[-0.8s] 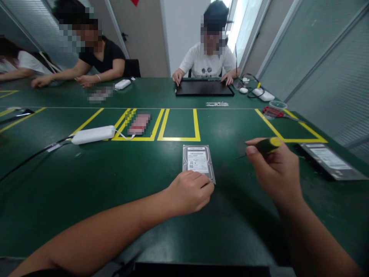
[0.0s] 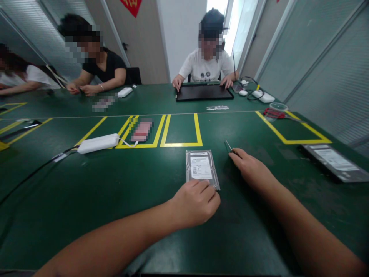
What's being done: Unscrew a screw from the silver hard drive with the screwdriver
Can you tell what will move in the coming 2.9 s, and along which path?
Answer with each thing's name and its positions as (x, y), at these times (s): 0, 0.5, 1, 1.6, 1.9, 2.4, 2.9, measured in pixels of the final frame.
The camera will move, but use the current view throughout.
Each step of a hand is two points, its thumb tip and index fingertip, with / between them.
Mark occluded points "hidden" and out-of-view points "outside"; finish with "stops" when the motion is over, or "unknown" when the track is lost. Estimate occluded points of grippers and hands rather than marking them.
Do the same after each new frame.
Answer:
silver hard drive with white label: (202, 169) (201, 170) (201, 170) (201, 170) (197, 174) stops
left hand: (217, 202)/(216, 199) (231, 250)/(227, 239) (230, 248)/(227, 238) stops
right hand: (242, 162)/(229, 154) (239, 161)/(228, 153) (194, 169)/(203, 146) (182, 173)/(189, 147) (186, 182)/(185, 155) (182, 187)/(193, 159) (186, 183)/(194, 162)

